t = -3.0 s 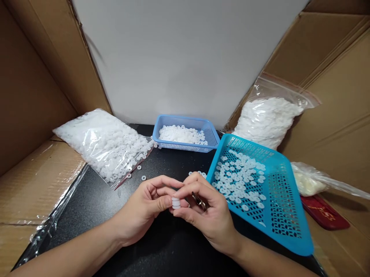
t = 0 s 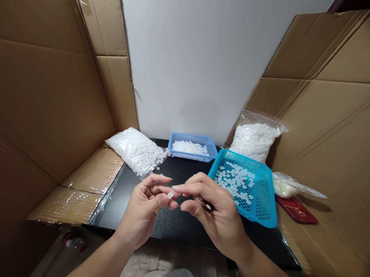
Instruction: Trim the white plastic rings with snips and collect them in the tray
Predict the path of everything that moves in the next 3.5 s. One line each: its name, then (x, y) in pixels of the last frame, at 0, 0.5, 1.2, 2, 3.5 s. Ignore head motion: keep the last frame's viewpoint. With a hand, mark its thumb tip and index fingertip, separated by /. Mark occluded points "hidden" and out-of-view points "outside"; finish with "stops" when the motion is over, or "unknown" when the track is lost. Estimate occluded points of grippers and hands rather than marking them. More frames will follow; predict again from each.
metal thread snips: (206, 204) (183, 174) (197, 160) (208, 162) (205, 168)
small stack of white plastic rings: (171, 195) (171, 178) (172, 163) (186, 158) (189, 162)
left hand: (175, 193)/(170, 182) (178, 176)/(173, 159) (171, 161)/(169, 143) (187, 161)/(185, 153) (189, 155)/(192, 152)
right hand: (181, 204)/(171, 194) (171, 182)/(177, 183) (182, 155)/(182, 165) (188, 159)/(187, 158) (189, 166)/(188, 162)

